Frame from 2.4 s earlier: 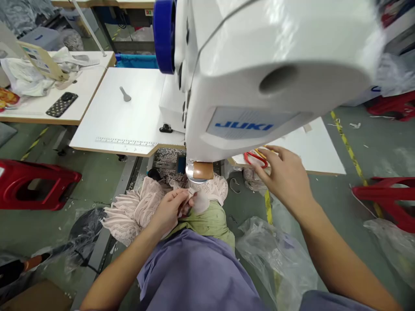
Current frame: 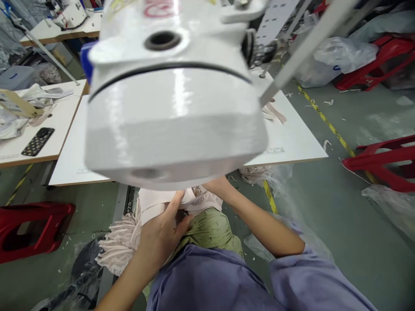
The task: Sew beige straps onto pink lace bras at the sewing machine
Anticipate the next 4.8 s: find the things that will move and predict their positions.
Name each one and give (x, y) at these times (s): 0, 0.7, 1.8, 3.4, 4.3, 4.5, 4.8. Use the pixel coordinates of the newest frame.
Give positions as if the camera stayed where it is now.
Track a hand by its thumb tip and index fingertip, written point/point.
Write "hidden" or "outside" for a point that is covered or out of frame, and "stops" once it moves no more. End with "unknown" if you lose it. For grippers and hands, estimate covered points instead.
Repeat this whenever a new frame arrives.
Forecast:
pink lace bra: (180, 200) (183, 200) (191, 211) (254, 227) (201, 194) stops
pink lace bra: hidden hidden hidden hidden (130, 302) (165, 286) (233, 245)
left hand: (186, 216)/(179, 189) (185, 216)/(179, 189) (210, 239)/(194, 209) (182, 215)/(188, 205) (140, 297)/outside (158, 267)/(157, 272) (204, 216)/(203, 216)

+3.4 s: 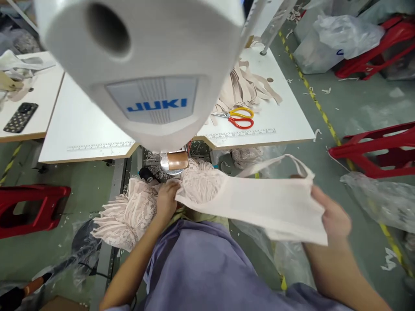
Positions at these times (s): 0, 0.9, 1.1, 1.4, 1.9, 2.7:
pink lace bra: (240, 197) (193, 172) stops
pink lace bra: hidden (125, 259) (156, 244) (219, 210) (211, 204) (204, 206)
beige strap: hidden hidden hidden hidden (198, 117) (208, 163)
left hand: (175, 191)/(181, 182) (134, 256)/(131, 277) (150, 229)/(149, 233) (193, 186)/(193, 187) (195, 194)/(192, 204) (199, 191)/(207, 190)
right hand: (316, 177)/(287, 171) (152, 265)/(148, 241) (160, 265)/(171, 253) (208, 164)/(212, 169) (202, 135)/(201, 133) (203, 170)/(199, 170)

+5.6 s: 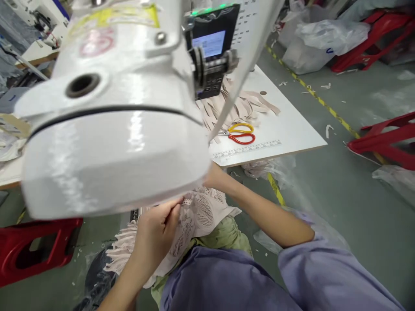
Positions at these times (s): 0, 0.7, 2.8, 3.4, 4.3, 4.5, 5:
pink lace bra: (193, 220) (199, 220) (192, 218) (193, 215) (199, 221) (195, 232) (258, 278)
beige strap: hidden (182, 183) hidden (178, 182) (176, 185) (175, 186) (226, 203)
left hand: (177, 206)/(184, 198) (178, 212)/(183, 204) (173, 203)/(178, 193) (165, 202)/(165, 194) (170, 199)/(163, 193) (174, 200)/(165, 203) (241, 280)/(230, 272)
right hand: (178, 170)/(180, 170) (178, 168)/(178, 167) (182, 167)/(177, 166) (178, 164)/(174, 163) (184, 164)/(182, 163) (184, 167)/(184, 169) (224, 203)/(222, 201)

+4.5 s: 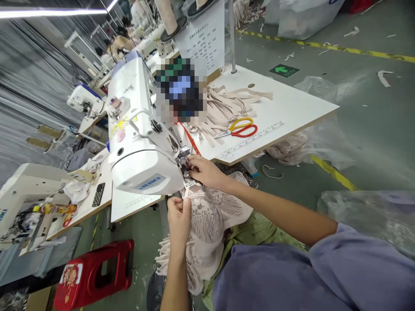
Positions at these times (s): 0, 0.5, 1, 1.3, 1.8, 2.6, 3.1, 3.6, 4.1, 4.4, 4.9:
pink lace bra: (211, 220) (273, 250) (230, 234) (235, 233) (234, 242) (221, 246) (230, 249) (215, 241) (216, 235) stops
beige strap: (187, 187) (225, 191) (249, 201) (262, 206) (225, 223) (213, 230) (209, 228) (205, 227) (205, 214) (211, 212) (213, 213)
left hand: (188, 198)/(184, 202) (258, 253)/(257, 255) (189, 229)/(191, 229) (199, 221)/(202, 216) (219, 224)/(222, 230) (208, 229)/(214, 230) (207, 226)/(210, 233) (202, 220)/(206, 220) (199, 219)/(203, 219) (204, 224)/(205, 221) (203, 221)/(205, 219)
right hand: (190, 172)/(190, 173) (223, 190)/(223, 190) unknown

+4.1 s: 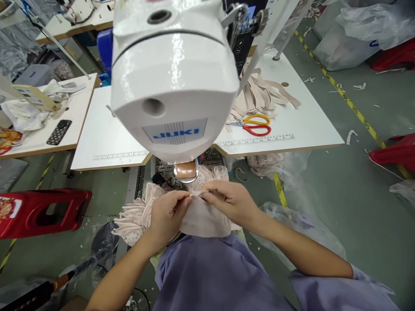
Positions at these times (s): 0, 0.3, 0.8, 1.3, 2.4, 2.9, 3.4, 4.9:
pink lace bra: (202, 218) (203, 218) (202, 217) (202, 216) (183, 202) (196, 198) (201, 187) (195, 188)
beige strap: (196, 194) (205, 194) (207, 196) (198, 195) (188, 172) hidden hidden hidden
left hand: (189, 198)/(192, 199) (195, 204)/(197, 202) (194, 202)/(196, 199) (192, 195)/(189, 202) (168, 180)/(184, 174) (178, 184)/(186, 173) (178, 179)/(185, 172) (177, 179)/(173, 172)
right hand: (203, 194)/(201, 200) (203, 195)/(202, 199) (201, 199)/(201, 208) (199, 195)/(196, 197) (194, 175)/(188, 170) (199, 173)/(192, 163) (196, 161)/(188, 159) (198, 164)/(194, 154)

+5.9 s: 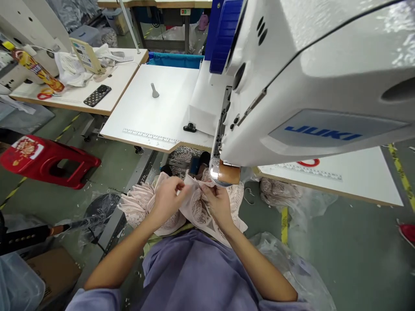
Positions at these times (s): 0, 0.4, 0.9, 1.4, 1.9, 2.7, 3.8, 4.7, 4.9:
red and yellow scissors: (307, 162) (307, 162) (307, 162) (295, 158) (238, 218) (229, 216) (327, 154) (327, 154) hidden
pink lace bra: (200, 210) (202, 215) (212, 217) (218, 216) (210, 217) (207, 216) (209, 214) (246, 195) (247, 191)
beige strap: (192, 181) (197, 185) (208, 182) (209, 185) (209, 189) (208, 188) hidden hidden hidden
left hand: (189, 184)/(186, 187) (200, 188)/(201, 195) (205, 186)/(204, 197) (208, 187)/(207, 197) (207, 187)/(210, 196) (211, 188)/(209, 200) (201, 184)/(203, 186) (227, 180)/(224, 175) (227, 176)/(226, 170)
right hand: (201, 185)/(202, 184) (205, 198)/(203, 189) (208, 197)/(200, 195) (301, 155)/(297, 149) (239, 226)/(239, 211) (226, 223)/(227, 208) (281, 167)/(280, 161) (242, 155)/(244, 155) (240, 152)/(238, 151)

